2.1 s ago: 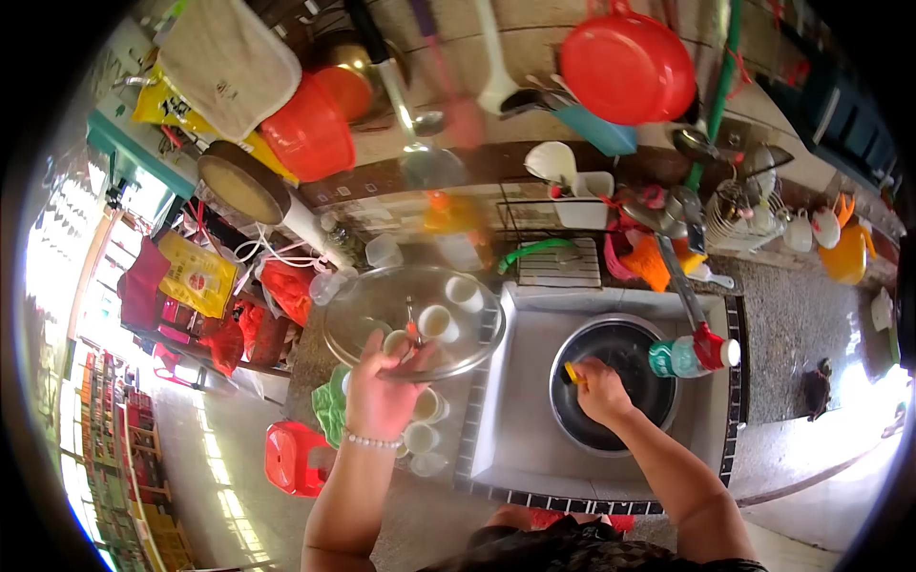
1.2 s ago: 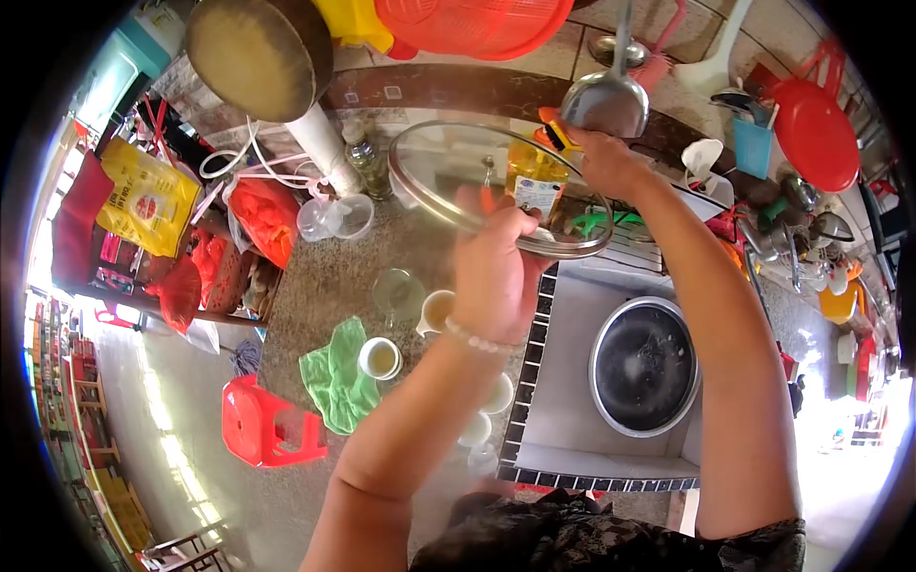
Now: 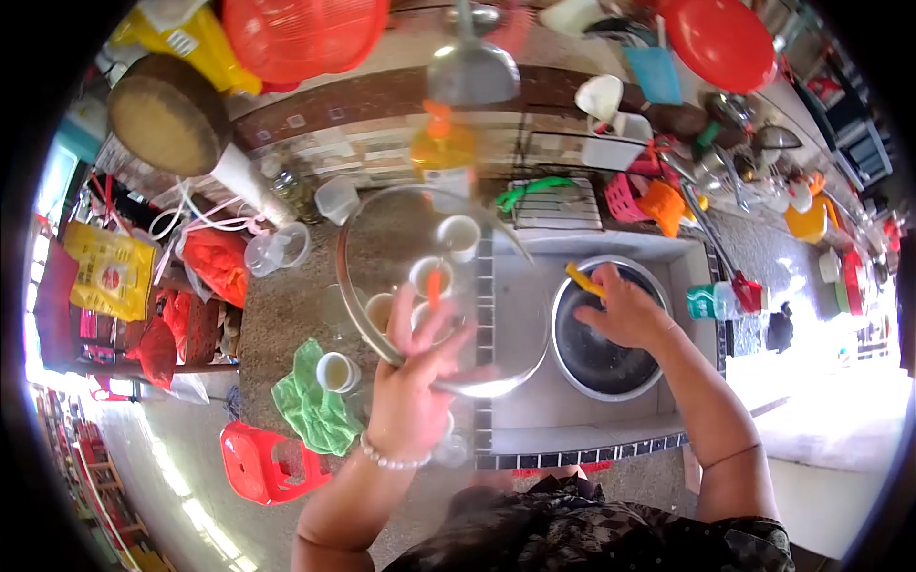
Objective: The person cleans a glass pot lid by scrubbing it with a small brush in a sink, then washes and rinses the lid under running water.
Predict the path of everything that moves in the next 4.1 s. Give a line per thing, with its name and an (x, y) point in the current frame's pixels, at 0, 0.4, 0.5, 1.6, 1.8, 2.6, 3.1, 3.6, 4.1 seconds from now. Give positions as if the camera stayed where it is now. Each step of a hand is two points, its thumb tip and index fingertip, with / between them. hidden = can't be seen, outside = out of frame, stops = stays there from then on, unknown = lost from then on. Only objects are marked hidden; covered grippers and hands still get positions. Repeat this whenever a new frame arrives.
glass pot lid with orange handle: (442, 290) (550, 355) (557, 365) (553, 370) (543, 353) (560, 334) (567, 341) stops
small yellow scrub brush: (587, 282) (584, 337) (585, 355) (589, 366) (579, 350) (590, 359) (598, 354) (609, 329) (608, 333)
left hand: (444, 361)/(411, 283) (557, 407)/(520, 360) (566, 414)/(531, 369) (552, 420)/(527, 380) (536, 397)/(512, 362) (533, 355)/(522, 330) (545, 364)/(536, 344) (551, 365)/(545, 347) (549, 369)/(542, 350)
right hand: (592, 299)/(597, 282) (596, 349)/(587, 342) (597, 361)/(587, 357) (588, 367)/(590, 375) (578, 344)/(580, 351) (588, 360)/(588, 360) (596, 356)/(595, 360) (608, 332)/(607, 331) (606, 331)/(606, 334)

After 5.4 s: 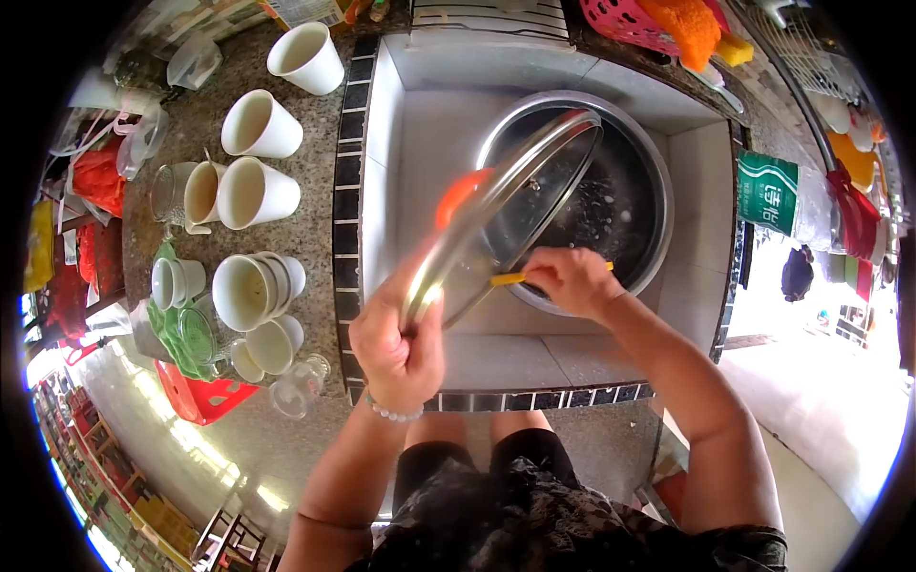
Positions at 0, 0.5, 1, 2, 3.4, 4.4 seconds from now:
glass pot lid with orange handle: (501, 219) (516, 226) (515, 222) (512, 227) (531, 232) (543, 237)
small yellow scrub brush: (535, 275) (542, 281) (527, 305) (512, 306) (552, 286) (518, 312)
left hand: (427, 288)/(421, 246) (446, 288)/(441, 248) (447, 287)/(441, 243) (438, 290)/(433, 255) (462, 299)/(461, 266) (469, 308)/(472, 264)
right hand: (532, 277)/(530, 273) (535, 284)/(538, 281) (532, 296)/(532, 294) (515, 314)/(513, 307) (553, 290)/(556, 289) (527, 305)/(529, 306)

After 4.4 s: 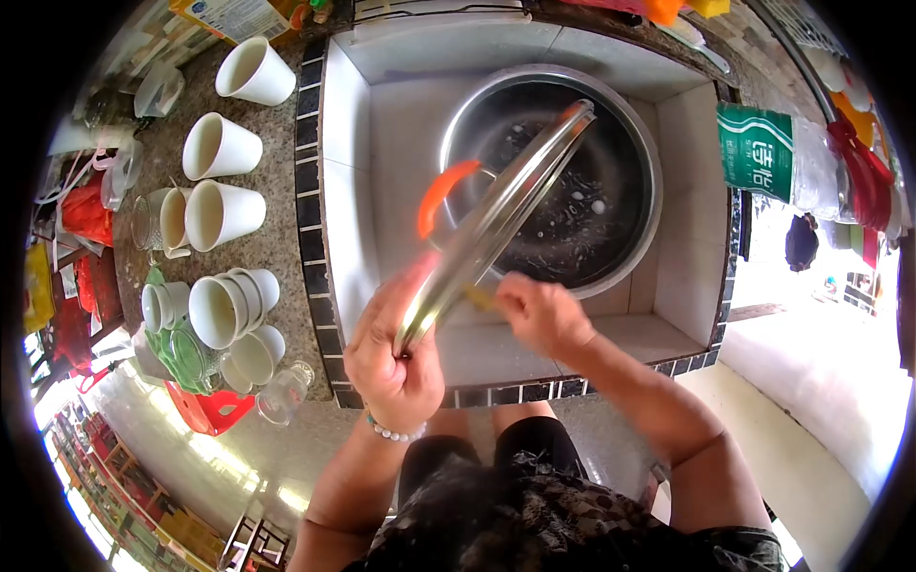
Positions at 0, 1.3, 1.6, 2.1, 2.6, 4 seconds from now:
glass pot lid with orange handle: (495, 226) (501, 240) (504, 241) (514, 248) (505, 243) (508, 223)
small yellow scrub brush: (497, 303) (475, 331) (500, 316) (524, 307) (513, 282) (557, 232)
left hand: (424, 309)/(417, 264) (434, 324)/(417, 279) (437, 328)/(423, 284) (437, 331)/(434, 288) (430, 332)/(422, 289) (440, 318)/(431, 272)
right hand: (505, 295)/(508, 295) (488, 321)/(494, 317) (499, 307)/(507, 308) (502, 304)/(507, 302) (514, 282)/(526, 286) (552, 225)/(557, 228)

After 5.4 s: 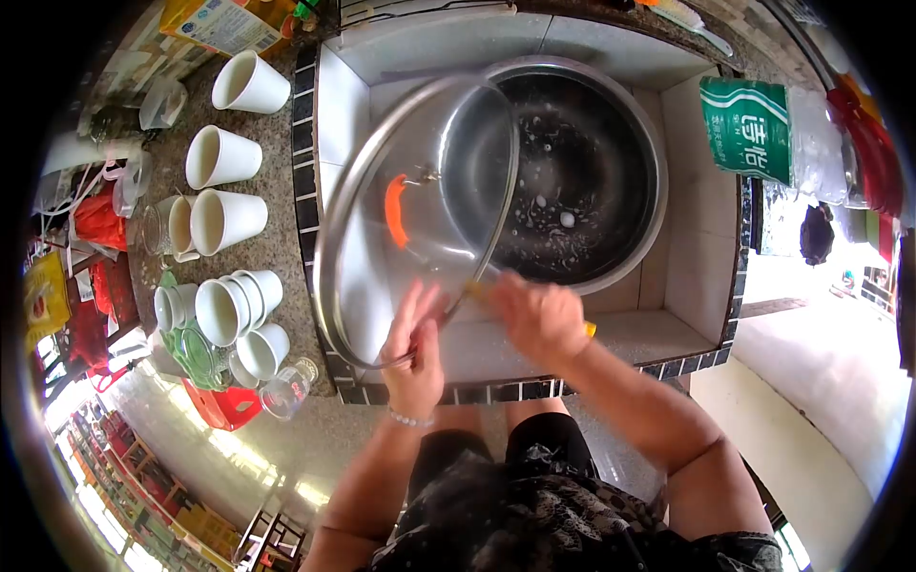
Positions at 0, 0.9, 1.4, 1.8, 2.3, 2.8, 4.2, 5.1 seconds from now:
glass pot lid with orange handle: (418, 222) (470, 252) (462, 241) (423, 233) (520, 289) (450, 229) (458, 231) (525, 272)
small yellow scrub brush: (512, 303) (514, 293) (491, 325) (523, 279) (505, 299) (486, 319) (521, 266) hidden
left hand: (429, 320)/(413, 283) (434, 330)/(426, 299) (437, 326)/(434, 299) (440, 326)/(436, 299) (442, 340)/(437, 304) (439, 321)/(434, 294) (447, 327)/(442, 298) (460, 335)/(452, 305)
right hand: (506, 292)/(514, 291) (506, 296)/(513, 294) (492, 318)/(503, 318) (513, 275)/(524, 272) (487, 341)/(478, 310) (491, 326)/(501, 321) (524, 267)/(532, 264) (503, 327)/(511, 322)

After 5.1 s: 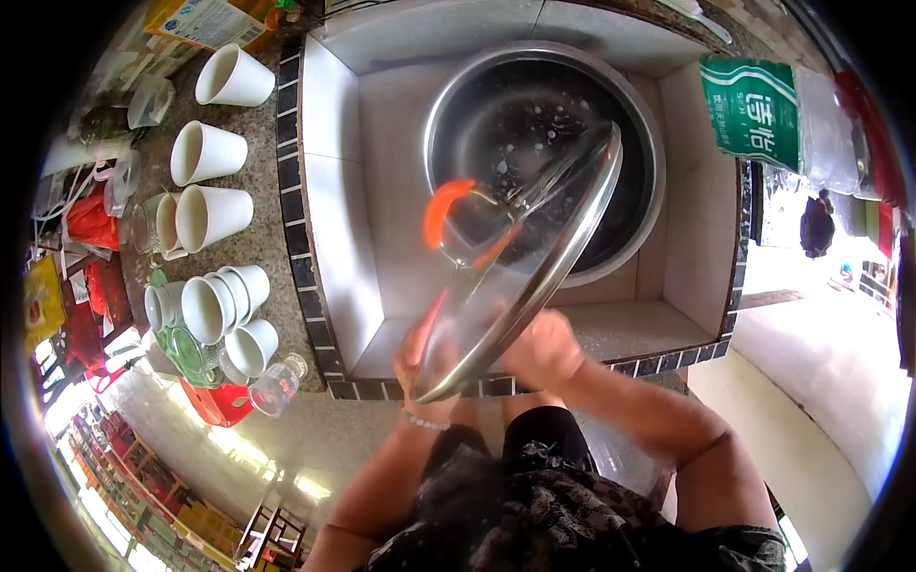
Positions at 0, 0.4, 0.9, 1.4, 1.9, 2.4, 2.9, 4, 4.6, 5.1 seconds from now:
glass pot lid with orange handle: (517, 262) (508, 264) (514, 256) (481, 237) (476, 244) (421, 219) (400, 220) (441, 228) (439, 234) (451, 245)
small yellow scrub brush: hidden hidden hidden (503, 288) (523, 207) (515, 181) (517, 178) (502, 291) (501, 290) (511, 279)
left hand: (450, 328)/(442, 297) (449, 328)/(441, 297) (453, 325)/(441, 293) (440, 323)/(436, 295) (441, 327)/(436, 296) (383, 287)/(370, 200) (349, 254)/(323, 156) (383, 330)/(358, 248) (382, 335)/(345, 273) (397, 347)/(367, 288)
right hand: (495, 319)/(504, 314) (515, 284)/(523, 283) (493, 319)/(501, 314) (510, 295)/(517, 283) (517, 217)/(518, 200) (519, 192)/(523, 178) (522, 199)/(527, 171) (501, 290)/(487, 285) (505, 292)/(490, 287) (506, 284)/(494, 278)

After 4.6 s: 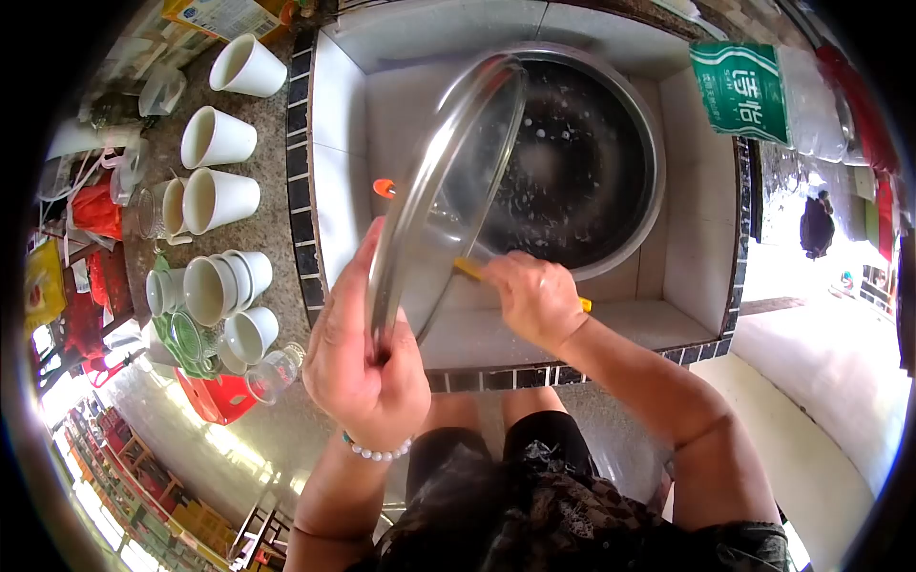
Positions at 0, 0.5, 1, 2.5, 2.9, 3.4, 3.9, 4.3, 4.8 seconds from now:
glass pot lid with orange handle: (445, 207) (457, 218) (450, 209) (470, 211) (471, 217) (450, 210) (452, 210) (465, 213) (452, 213)
small yellow scrub brush: (504, 280) (514, 270) (487, 321) (493, 308) (488, 317) (480, 288) (464, 330) (526, 244) (494, 316)
left hand: (385, 309)/(352, 240) (400, 322)/(373, 255) (396, 317)/(360, 247) (417, 320)/(386, 262) (415, 325)/(390, 270) (407, 319)/(373, 264) (401, 318)/(379, 267) (412, 322)/(396, 261) (399, 327)/(378, 271)
right hand: (507, 283)/(493, 277) (509, 275)/(497, 269) (486, 322)/(468, 318) (500, 321)/(478, 306) (487, 314)/(472, 308) (488, 292)/(483, 284) (481, 336)/(466, 325) (525, 248)/(517, 239) (502, 308)/(482, 302)

